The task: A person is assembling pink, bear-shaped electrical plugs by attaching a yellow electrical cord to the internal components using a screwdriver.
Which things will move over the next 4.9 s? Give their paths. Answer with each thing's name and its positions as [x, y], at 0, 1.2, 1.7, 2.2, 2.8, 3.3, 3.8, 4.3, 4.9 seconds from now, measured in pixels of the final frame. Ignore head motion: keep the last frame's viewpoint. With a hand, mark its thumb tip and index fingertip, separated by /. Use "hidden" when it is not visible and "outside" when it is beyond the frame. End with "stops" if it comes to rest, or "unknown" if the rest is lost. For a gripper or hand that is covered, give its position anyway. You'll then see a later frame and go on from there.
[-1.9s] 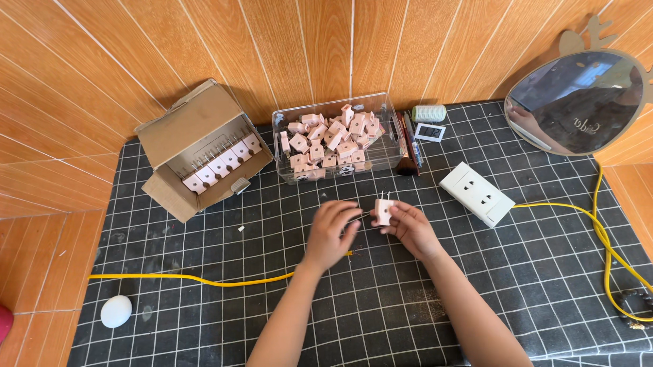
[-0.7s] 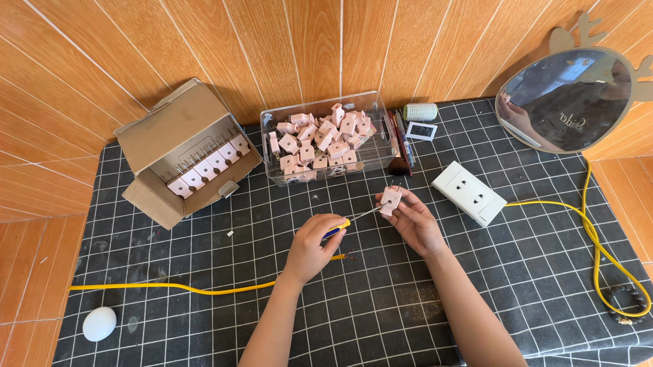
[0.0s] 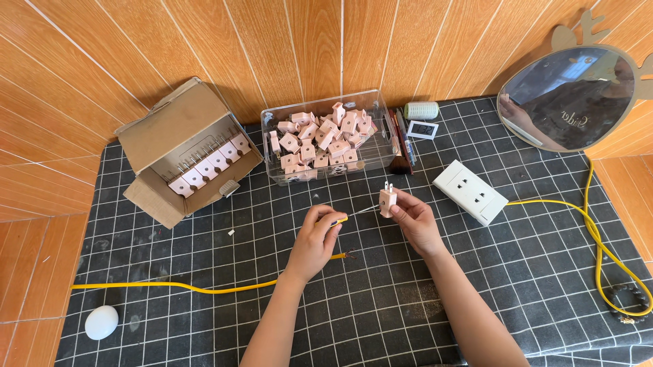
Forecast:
left hand: [339, 223]/[345, 214] [336, 222]/[342, 218] [339, 224]/[341, 213] [336, 228]/[341, 213] [326, 214]/[335, 219] [332, 221]/[335, 213] [334, 224]/[337, 213] [331, 218]/[339, 218] [336, 221]/[338, 208]
right hand: [392, 208]/[390, 188] [386, 213]/[391, 190] [385, 212]/[391, 190] [383, 214]/[389, 190] [379, 216]/[384, 193] [380, 214]/[384, 193] stops

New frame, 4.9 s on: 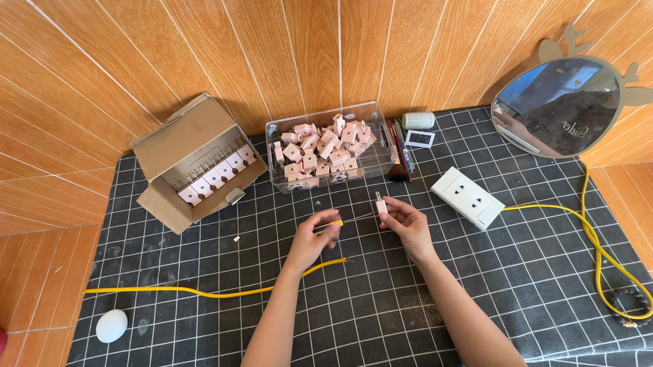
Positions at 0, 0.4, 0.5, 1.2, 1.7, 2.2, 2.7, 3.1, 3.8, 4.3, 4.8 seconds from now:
right hand: [380, 215]/[384, 197] [381, 216]/[389, 195] [381, 217]/[390, 195] [400, 199]/[391, 205] [397, 203]/[389, 203] [392, 208]/[390, 203] [387, 211]/[389, 203] [385, 211]/[387, 203] [383, 210]/[387, 202] [383, 212]/[392, 199] [393, 201]/[387, 198]

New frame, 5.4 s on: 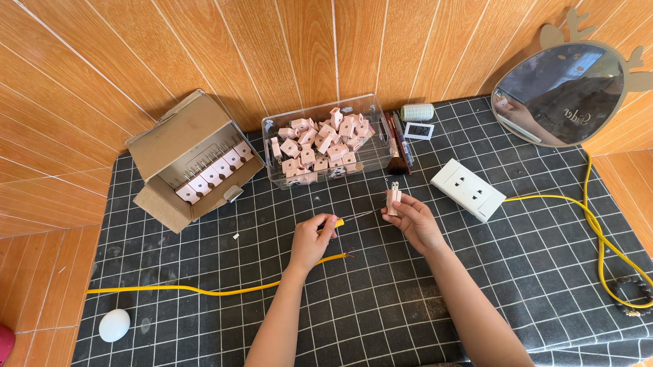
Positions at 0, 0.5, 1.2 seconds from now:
pink two-prong plug: [394, 201] [393, 200] [409, 194]
right hand: [394, 201]/[388, 191] [394, 200]/[386, 193] [400, 195]/[413, 184]

